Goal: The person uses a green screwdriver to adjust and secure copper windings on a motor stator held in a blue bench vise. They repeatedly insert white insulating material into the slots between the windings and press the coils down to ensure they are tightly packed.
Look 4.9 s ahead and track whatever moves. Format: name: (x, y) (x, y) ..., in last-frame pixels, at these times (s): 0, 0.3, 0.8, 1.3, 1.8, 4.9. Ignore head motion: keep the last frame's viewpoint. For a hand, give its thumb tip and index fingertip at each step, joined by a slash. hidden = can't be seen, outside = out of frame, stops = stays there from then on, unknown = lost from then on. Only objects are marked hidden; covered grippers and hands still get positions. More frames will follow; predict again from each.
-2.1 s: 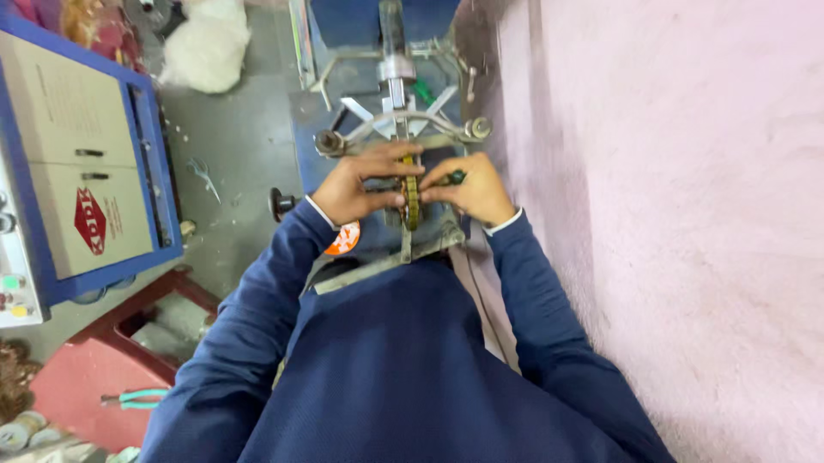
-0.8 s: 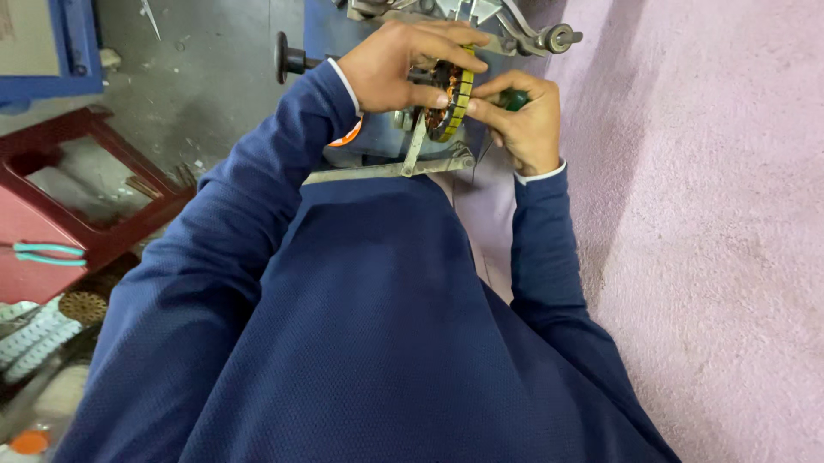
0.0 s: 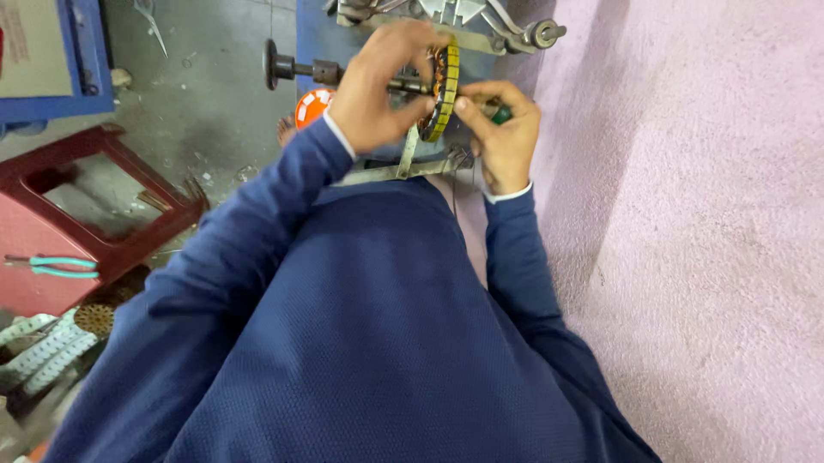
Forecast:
green-handled screwdriver: (498, 113) (481, 136) (468, 128) (459, 143) (460, 136) (441, 71)
left hand: (427, 106)/(429, 71) (436, 139)/(424, 101) (431, 136)/(425, 98) (430, 137)/(424, 100) (431, 138)/(422, 102) (423, 62)/(428, 60)
right hand: (458, 100)/(466, 91) (449, 117)/(456, 111) (438, 113)/(440, 108) (435, 123)/(439, 115) (449, 111)/(451, 100) (438, 72)/(440, 78)

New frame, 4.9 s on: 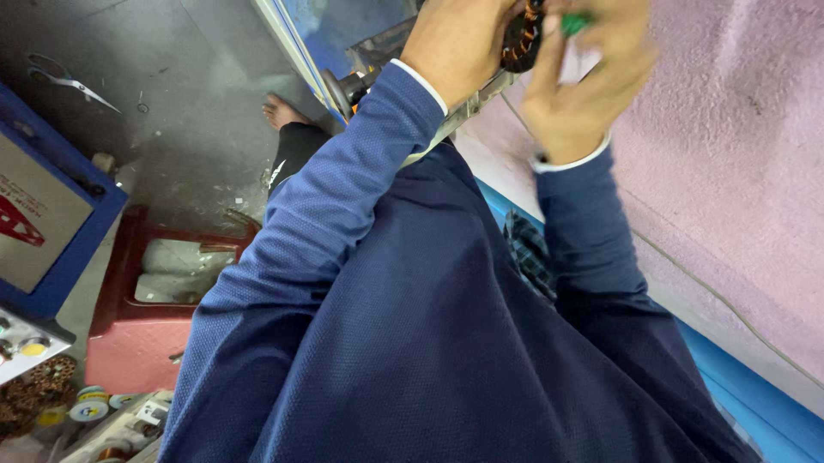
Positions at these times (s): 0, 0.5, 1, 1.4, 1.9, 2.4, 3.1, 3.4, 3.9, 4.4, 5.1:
green-handled screwdriver: (572, 23) (673, 69) (667, 52) (643, 77) (632, 9) outside outside (701, 77) (655, 131) (610, 132) (597, 160)
copper-wound motor stator: (523, 28) (537, 24) (523, 27) (497, 58) (485, 57) (497, 49) stops
left hand: (520, 10)/(523, 1) (532, 29)/outside (529, 35)/outside (521, 62)/(519, 15) (511, 60)/(522, 9) (516, 45)/(535, 8) (507, 86)/(510, 64) (388, 157)/(378, 156) (385, 150)/(378, 142) (395, 154)/(392, 151) (530, 176)/(535, 172)
right hand: (561, 23)/(581, 39) (629, 46)/(748, 73) (631, 40)/(743, 33) (607, 65)/(686, 74) (596, 20)/outside (606, 3)/outside outside (719, 44)/(727, 8) (657, 109)/(660, 68) (580, 137)/(560, 113) (557, 168)/(562, 158)

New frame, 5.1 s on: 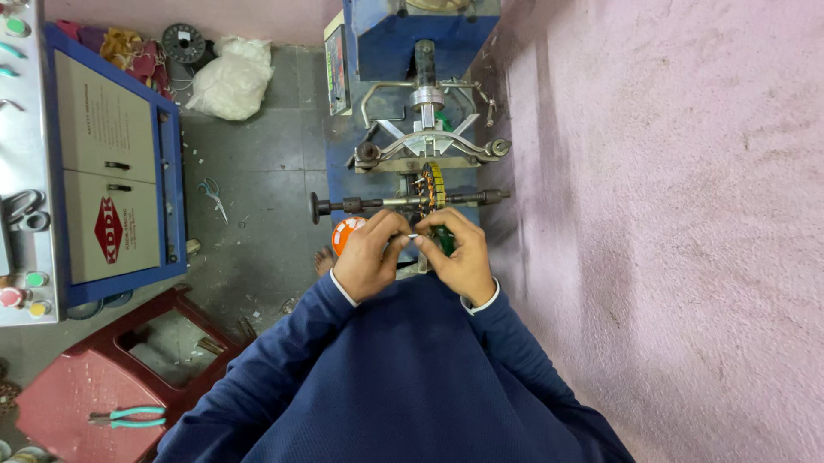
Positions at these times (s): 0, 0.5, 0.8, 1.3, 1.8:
green-handled screwdriver: (444, 240) (459, 236) (464, 245) (467, 242) (482, 226)
small white insulation piece: (412, 237) (431, 232) (436, 234) (440, 228) (455, 207)
left hand: (404, 239)/(405, 235) (426, 238)/(424, 222) (428, 237)/(430, 225) (432, 231)/(435, 224) (432, 214)/(451, 185)
right hand: (419, 237)/(421, 228) (438, 232)/(439, 228) (440, 240)/(443, 228) (447, 227)/(452, 223) (458, 211)/(466, 204)

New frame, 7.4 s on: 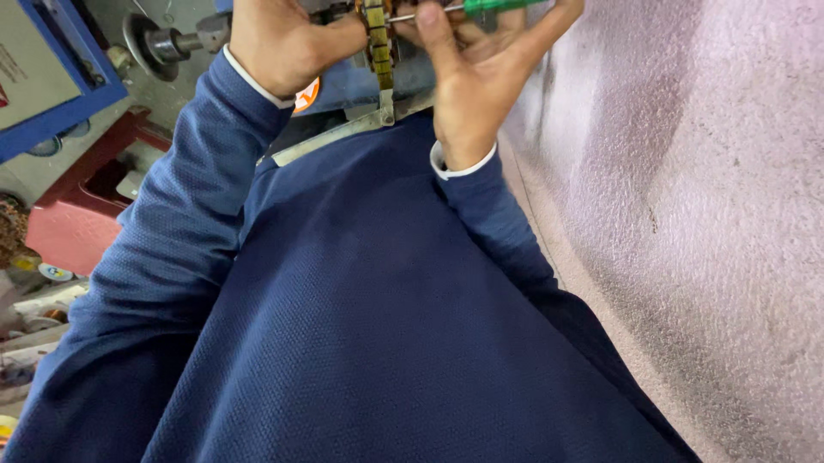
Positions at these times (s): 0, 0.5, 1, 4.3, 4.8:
green-handled screwdriver: (476, 5) (439, 15) (427, 5) outside outside
copper-wound motor stator: hidden (372, 34) (359, 39) (392, 16) (390, 12)
right hand: outside (398, 20)/(400, 3) (378, 33)/(391, 22) outside unknown

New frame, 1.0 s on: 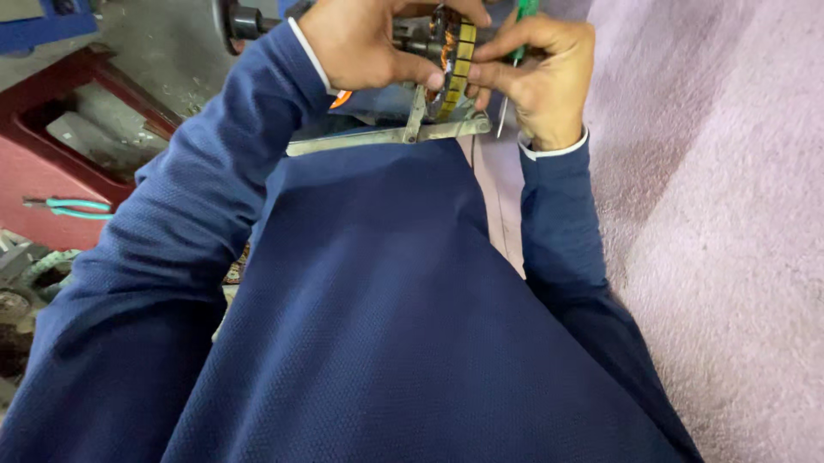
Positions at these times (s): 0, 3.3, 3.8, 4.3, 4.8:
green-handled screwdriver: (518, 51) (590, 48) (578, 58) (564, 69) (570, 152)
copper-wound motor stator: (453, 59) (485, 48) (487, 45) (482, 56) (453, 70)
left hand: (441, 90)/(479, 19) (458, 46)/outside (460, 44)/(467, 1) (457, 48)/(459, 4) (324, 99)/(322, 89)
right hand: (466, 59)/(483, 54) (561, 45)/(607, 20) unknown

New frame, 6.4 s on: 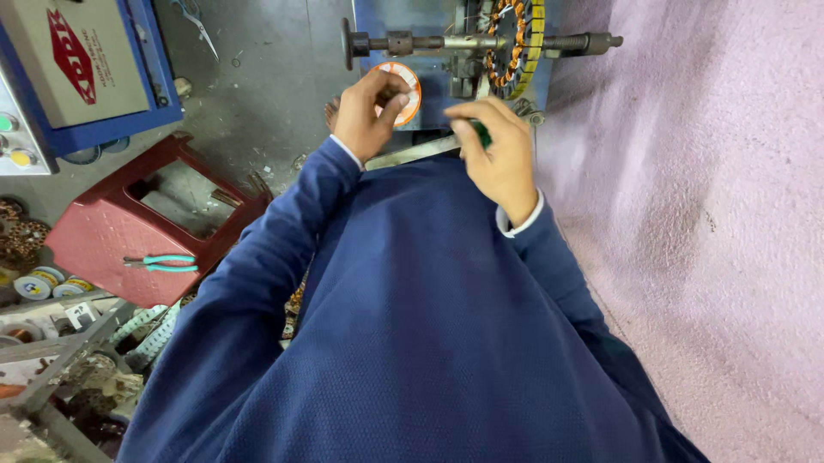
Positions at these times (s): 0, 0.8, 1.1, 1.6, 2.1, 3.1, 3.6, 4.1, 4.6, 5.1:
green-handled screwdriver: (479, 132) (486, 137) (498, 135) (531, 146) (567, 114) (558, 88) (555, 82) (556, 85) (562, 72) (577, 60)
small white insulation piece: (406, 98) (449, 122) (469, 125) (499, 126) (536, 83) (539, 54) hidden hidden hidden (529, 66)
left hand: (404, 100)/(405, 92) (439, 124)/(437, 113) (458, 129)/(463, 117) (490, 131)/(498, 116) (511, 94)/(520, 65) (509, 68)/(532, 27) (516, 55)/(536, 26) (516, 58)/(539, 28) (518, 56)/(539, 27) (516, 64)/(546, 19)
right hand: (456, 123)/(454, 108) (455, 124)/(460, 114) (472, 128)/(479, 122) (503, 133)/(508, 120) (539, 86)/(552, 74) (536, 63)/(551, 51) (536, 65)/(549, 49) (535, 68)/(547, 58) (540, 65)/(547, 54) (536, 71)/(541, 56)

